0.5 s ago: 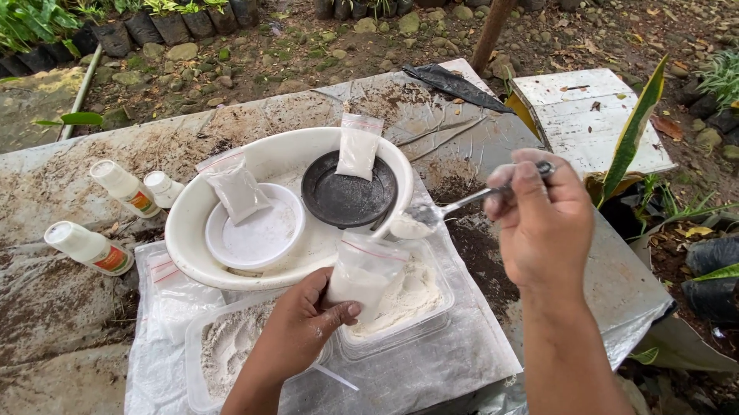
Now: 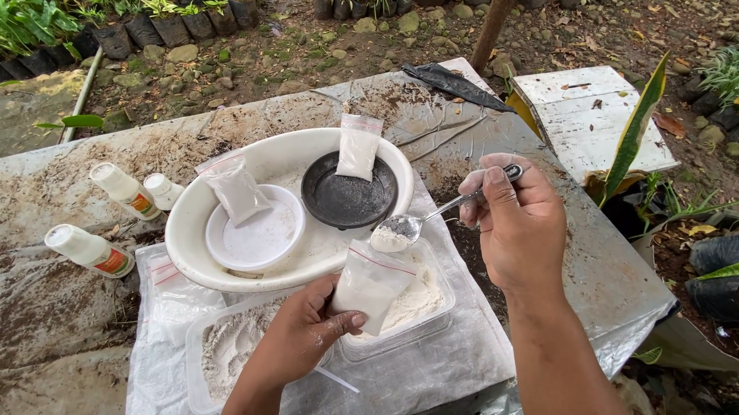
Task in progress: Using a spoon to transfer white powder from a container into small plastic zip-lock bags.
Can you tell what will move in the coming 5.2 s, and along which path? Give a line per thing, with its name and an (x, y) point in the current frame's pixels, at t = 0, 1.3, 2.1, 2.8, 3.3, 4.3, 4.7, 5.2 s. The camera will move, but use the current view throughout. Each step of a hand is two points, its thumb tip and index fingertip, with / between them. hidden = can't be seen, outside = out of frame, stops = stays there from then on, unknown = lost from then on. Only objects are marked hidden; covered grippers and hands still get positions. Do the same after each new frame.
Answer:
metal spoon: (446, 207) (430, 216) (435, 261) (476, 219) (440, 207) (426, 213) (409, 234) (444, 256)
small zip-lock bag of white powder: (369, 287) (365, 281) (320, 250) (349, 269) (363, 284) (364, 282) (361, 285) (312, 251)
left hand: (364, 317)/(366, 293) (362, 308)/(359, 291) (332, 279)/(330, 254) (352, 296)/(341, 294) (364, 310)/(361, 298) (365, 310)/(366, 289) (362, 310)/(362, 289) (326, 279)/(323, 252)
right hand: (491, 171)/(483, 167) (477, 193)/(469, 198) (464, 245)/(452, 248) (529, 188)/(525, 184) (486, 171)/(481, 169) (462, 178)/(456, 176) (441, 219)/(432, 221) (493, 238)/(480, 245)

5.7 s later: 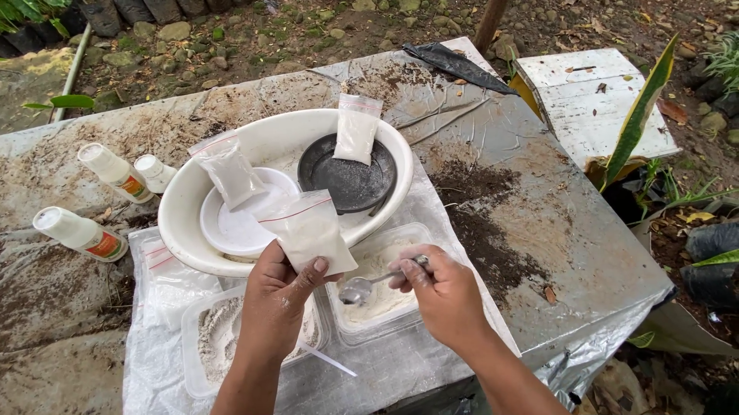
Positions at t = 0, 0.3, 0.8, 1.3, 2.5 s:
metal spoon: (385, 278) (431, 260) (438, 260) (439, 261) (436, 189)
small zip-lock bag of white powder: (309, 234) (310, 235) (312, 236) (315, 237) (360, 268)
left hand: (323, 263)/(321, 238) (323, 264)/(321, 239) (327, 264)/(325, 239) (329, 264)/(328, 238) (362, 294)/(360, 274)
right hand: (404, 263)/(395, 262) (455, 239)/(447, 241) (461, 239)/(453, 236) (459, 236)/(452, 231) (486, 145)/(478, 138)

